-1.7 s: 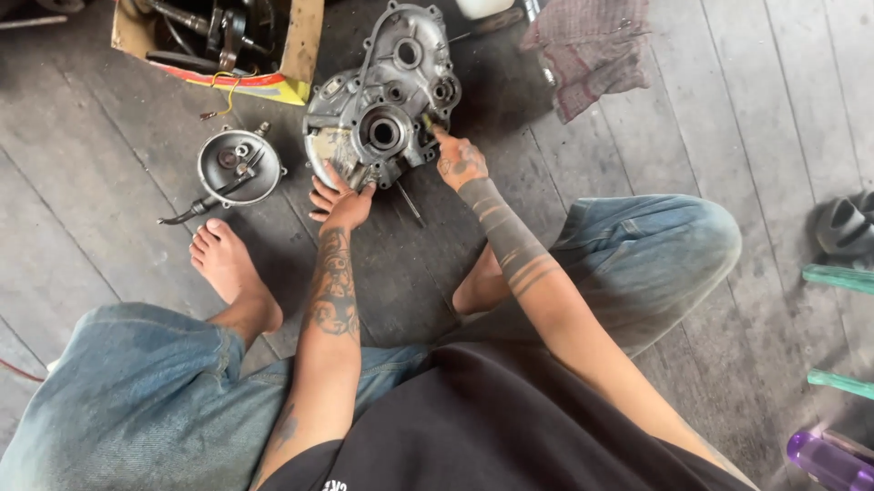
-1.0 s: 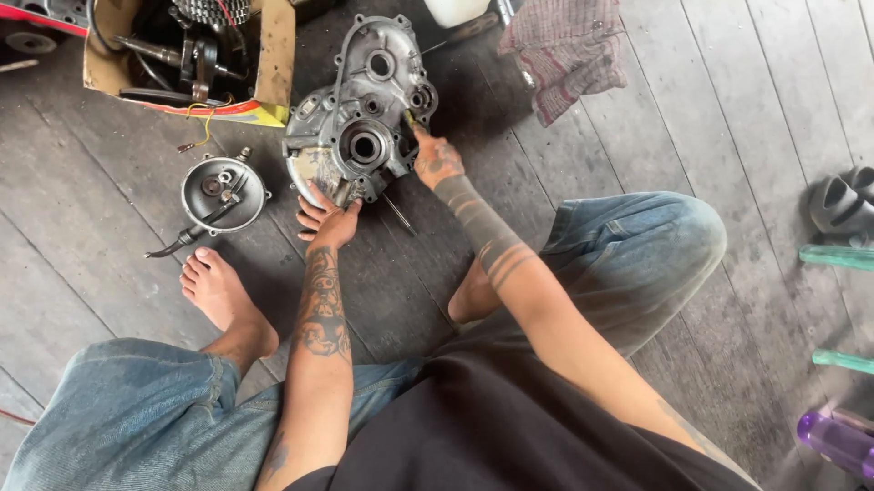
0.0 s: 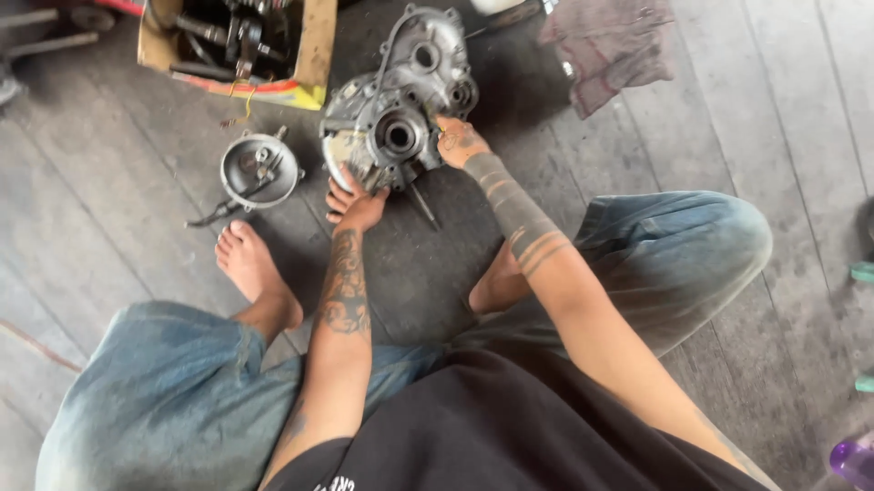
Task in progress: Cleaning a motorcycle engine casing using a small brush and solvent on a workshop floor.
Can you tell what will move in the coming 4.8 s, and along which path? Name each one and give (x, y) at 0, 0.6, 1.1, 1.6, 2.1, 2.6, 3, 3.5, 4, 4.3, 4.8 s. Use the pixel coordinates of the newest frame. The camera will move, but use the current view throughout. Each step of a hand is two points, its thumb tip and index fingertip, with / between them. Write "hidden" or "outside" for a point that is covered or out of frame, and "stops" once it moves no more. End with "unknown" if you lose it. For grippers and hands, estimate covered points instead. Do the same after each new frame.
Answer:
small yellow brush: (436, 120) (446, 116) (438, 8) (467, 73) (473, 21) (459, 37) (473, 46) (467, 58) (468, 39) (484, 43) (466, 28)
right hand: (441, 138)/(437, 114) (450, 123)/(438, 114) (452, 61)/(445, 12) (468, 96)/(467, 68) (458, 78)/(467, 42) (481, 79)/(469, 35) (490, 86)/(478, 43) (486, 97)/(478, 67) (497, 85)/(477, 44) (508, 83)/(485, 42) (495, 77)/(472, 32)

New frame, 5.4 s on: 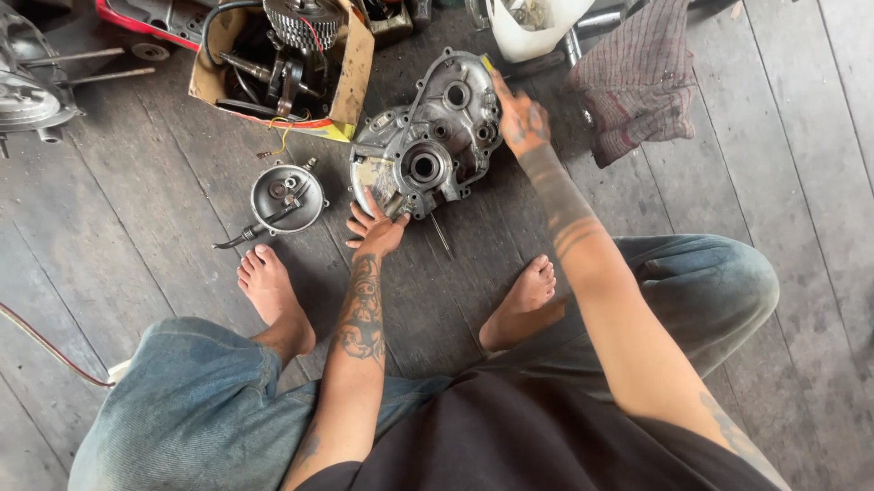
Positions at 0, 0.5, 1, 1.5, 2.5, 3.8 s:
small yellow brush: (489, 65) (519, 99) (498, 77) (484, 59) (489, 89) hidden
right hand: (511, 109)/(497, 78) (534, 125)/(522, 94) (479, 108)/(496, 75) (469, 86)/(480, 63) (477, 89)/(498, 77) (493, 174)/(499, 150)

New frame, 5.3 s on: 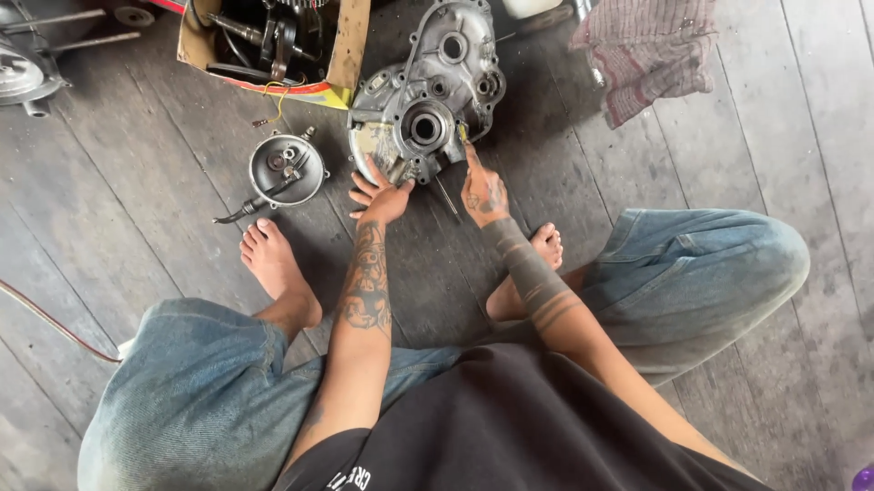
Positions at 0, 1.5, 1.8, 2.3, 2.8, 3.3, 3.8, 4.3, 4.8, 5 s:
silver engine casing: (426, 101) (427, 94) (426, 95) (425, 100) (419, 92) (422, 102) (421, 105) (427, 154) (431, 168) (430, 163)
small yellow brush: (464, 135) (456, 104) (454, 102) (451, 104) (455, 132) (451, 163) (469, 132) (473, 175) (440, 136) (482, 102)
left hand: (410, 179)/(363, 158) (411, 179)/(365, 156) (410, 177)/(363, 155) (409, 179)/(363, 157) (407, 171)/(358, 153) (410, 179)/(363, 159) (428, 188)/(425, 164) (426, 217)/(420, 190) (425, 207)/(389, 177) (420, 207)/(388, 174)
right hand: (474, 174)/(467, 141) (466, 149)/(462, 123) (447, 141)/(454, 135) (468, 154)/(460, 113) (460, 176)/(455, 141) (465, 181)/(458, 159) (459, 153)/(472, 127) (469, 192)/(479, 173) (455, 153)/(455, 138) (496, 111)/(491, 113)

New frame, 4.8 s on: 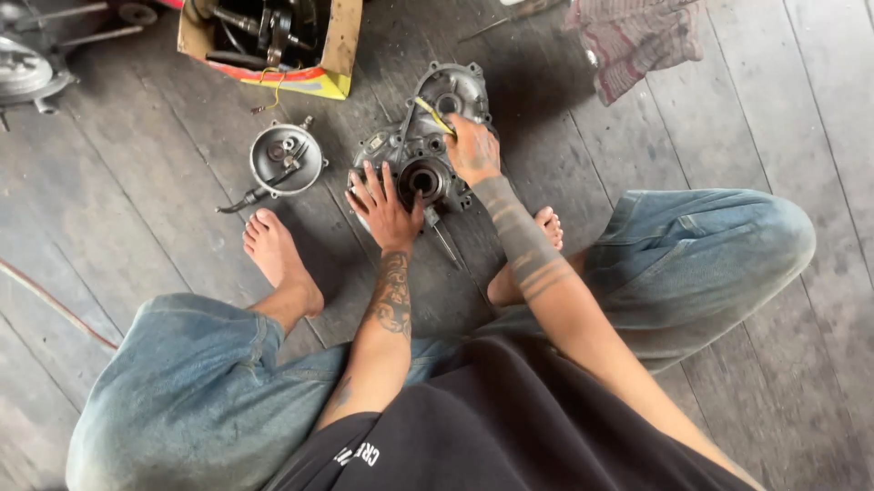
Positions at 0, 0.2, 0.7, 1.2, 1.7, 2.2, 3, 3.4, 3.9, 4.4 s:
small yellow brush: (434, 116) (475, 79) (477, 71) (503, 40) (486, 34) (437, 77) (430, 86) (443, 86) (436, 96) (428, 119)
right hand: (450, 133)/(449, 118) (490, 88)/(486, 90) (499, 70)/(496, 61) (514, 41)/(522, 32) (500, 30)/(508, 25) (452, 54)/(461, 49) (436, 94)/(442, 93) (446, 96)/(453, 91) (456, 93)/(461, 90) (447, 105)/(455, 100)

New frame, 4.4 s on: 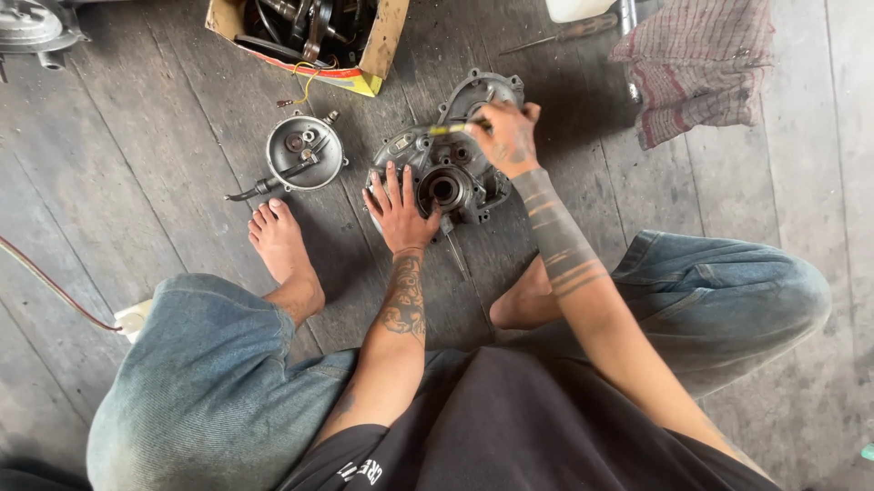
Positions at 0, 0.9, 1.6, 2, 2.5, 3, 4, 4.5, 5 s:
silver engine casing: (448, 154) (453, 159) (453, 153) (454, 152) (421, 144) (434, 131) (447, 139) (446, 132) (443, 141)
small yellow brush: (452, 130) (426, 169) (483, 142) (516, 157) (466, 84) (516, 156) (481, 199) (492, 196) (493, 192)
left hand: (434, 200)/(406, 163) (437, 198)/(399, 177) (388, 201)/(368, 195) (425, 154)/(395, 132) (397, 177)/(364, 175) (415, 168)/(392, 177) (438, 178)/(413, 179) (433, 178)/(405, 180) (433, 180)/(401, 178)
right hand: (473, 118)/(482, 114) (446, 151)/(454, 149) (495, 169)/(495, 152) (489, 170)/(501, 172) (460, 108)/(465, 112) (513, 179)/(500, 185) (487, 228)/(480, 202) (504, 221)/(494, 199) (498, 197)/(494, 183)

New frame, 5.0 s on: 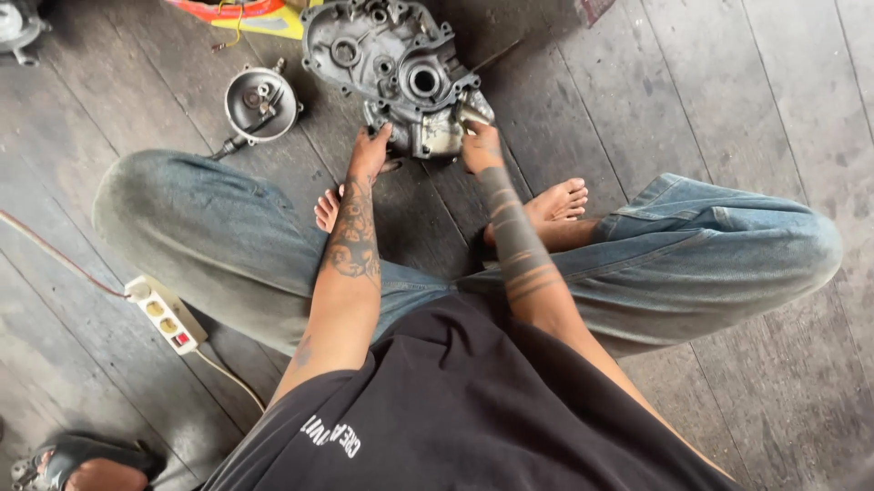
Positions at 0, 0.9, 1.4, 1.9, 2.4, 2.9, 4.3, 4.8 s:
small yellow brush: (467, 125) (464, 111) (462, 123) (455, 133) (476, 127) (477, 117) (436, 148) (438, 148)
right hand: (471, 129)/(467, 115) (479, 126)/(474, 124) (471, 149)/(462, 136) (467, 156)/(454, 135) (482, 163)/(473, 142) (484, 159)/(475, 135) (458, 172)/(445, 151) (459, 167)/(448, 147)

